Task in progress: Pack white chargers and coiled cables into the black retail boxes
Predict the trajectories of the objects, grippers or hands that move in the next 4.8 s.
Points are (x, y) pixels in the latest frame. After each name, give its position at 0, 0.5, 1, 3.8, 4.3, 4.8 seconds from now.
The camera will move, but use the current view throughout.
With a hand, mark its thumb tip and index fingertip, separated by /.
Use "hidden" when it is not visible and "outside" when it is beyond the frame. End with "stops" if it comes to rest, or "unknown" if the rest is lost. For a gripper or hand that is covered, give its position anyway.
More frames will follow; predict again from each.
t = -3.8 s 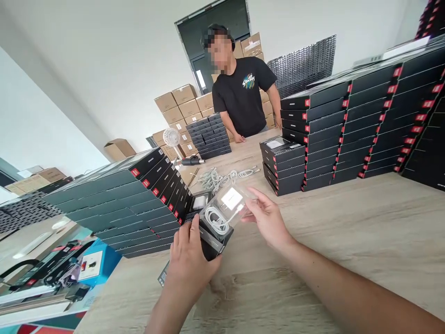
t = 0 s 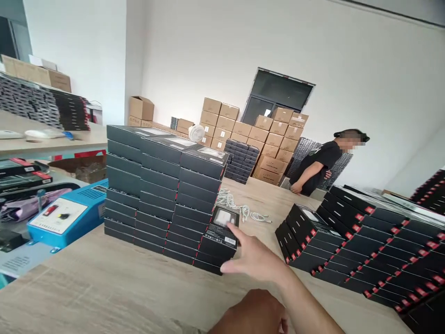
left hand: outside (289, 327)/(289, 327) (280, 317)/(286, 327) unknown
right hand: (228, 256)/(233, 222) (225, 258)/(226, 221) (266, 229)/(272, 202) unknown

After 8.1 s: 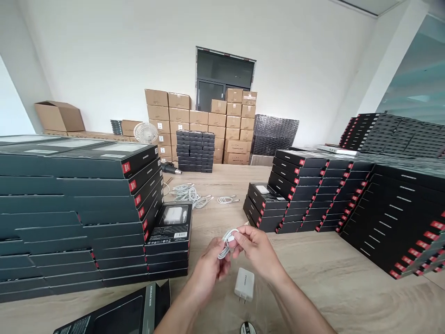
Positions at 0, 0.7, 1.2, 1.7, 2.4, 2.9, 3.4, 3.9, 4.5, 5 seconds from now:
coiled white cable: (229, 242) (228, 239) (225, 238) (227, 240) (232, 244) (232, 242) (227, 246) (220, 243) (217, 244) (221, 244)
left hand: (227, 239)/(230, 249) (227, 236)/(230, 245) (233, 240)/(232, 244) (229, 237)/(231, 245) (234, 239)/(234, 251) (235, 237)/(236, 244) (232, 241)/(232, 250) (224, 238)/(225, 244) (219, 245)/(223, 249) (223, 244)/(227, 252)
right hand: (232, 231)/(231, 241) (235, 233)/(241, 221) (232, 233)/(230, 235) (237, 227)/(233, 239) (243, 255)/(241, 271) (242, 250)/(237, 264) (238, 252)/(238, 268) (232, 240)/(232, 250) (231, 241)/(229, 237) (229, 240)/(226, 246)

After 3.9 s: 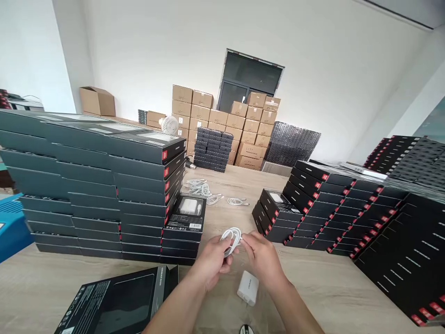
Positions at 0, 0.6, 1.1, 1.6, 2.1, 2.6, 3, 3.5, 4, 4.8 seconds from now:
clear tray with white charger: (247, 302) (247, 302) (247, 302) (247, 302) (247, 302) (247, 302) (247, 302) (248, 305) (239, 237) (235, 232)
coiled white cable: (232, 239) (230, 239) (234, 240) (244, 250) (241, 243) (248, 253) (259, 260) (273, 244) (256, 246) (246, 246)
left hand: (236, 236)/(236, 242) (230, 241)/(233, 246) (233, 241)/(236, 250) (250, 241)/(250, 253) (241, 241)/(245, 241) (255, 249)/(254, 255) (263, 258)/(258, 271) (230, 305)/(229, 291) (241, 246)/(235, 235) (244, 241)/(236, 245)
right hand: (243, 239)/(240, 249) (242, 240)/(240, 236) (241, 238)/(237, 243) (256, 229)/(250, 226) (257, 230)/(246, 231) (252, 229)/(244, 229) (279, 222)/(265, 242) (285, 218)/(282, 232) (272, 223)/(262, 219) (251, 244)/(247, 229)

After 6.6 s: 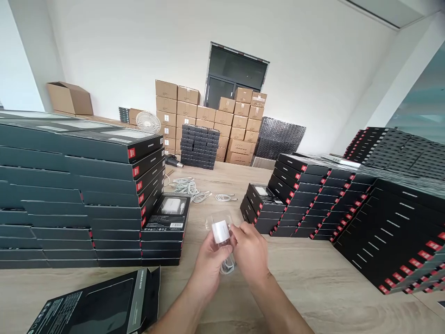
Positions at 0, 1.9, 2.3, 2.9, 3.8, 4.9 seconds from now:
black retail box: (99, 304) (99, 304) (115, 314) (205, 297) (224, 288) (248, 260)
clear tray with white charger: (222, 241) (235, 253) (231, 249) (251, 250) (275, 264) (276, 238)
coiled white cable: (227, 263) (235, 273) (224, 264) (228, 252) (251, 269) (257, 255)
left hand: (236, 245)/(232, 232) (224, 254)/(225, 236) outside/(147, 274) (202, 315)/(208, 243) (220, 303)/(231, 240) (246, 276)/(247, 217)
right hand: (239, 233)/(230, 233) (245, 222)/(240, 215) (247, 228)/(243, 215) (275, 265)/(281, 241) (310, 283)/(308, 253) (274, 262)/(262, 235)

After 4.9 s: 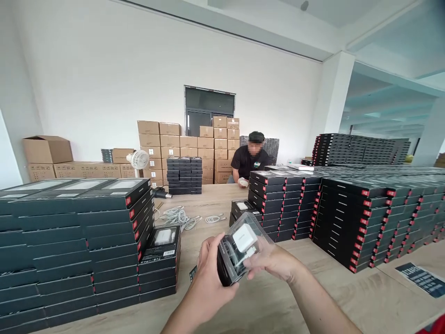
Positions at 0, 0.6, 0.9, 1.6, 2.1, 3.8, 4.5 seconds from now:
black retail box: (224, 263) (222, 263) (227, 264) (221, 264) (221, 265) (160, 239) (160, 239)
clear tray with white charger: (243, 243) (223, 241) (229, 248) (221, 263) (221, 265) hidden hidden
left hand: (230, 281)/(224, 233) (216, 253)/(201, 230) (217, 258)/(216, 232) (208, 255)/(212, 250) (210, 250)/(217, 250) (230, 291)/(231, 290) (213, 259)/(217, 252)
right hand: (243, 261)/(237, 244) (234, 228)/(231, 237) (234, 228)/(233, 237) (233, 245)/(235, 244) (231, 246)/(229, 248) (184, 246)/(188, 216) (222, 290)/(218, 267)

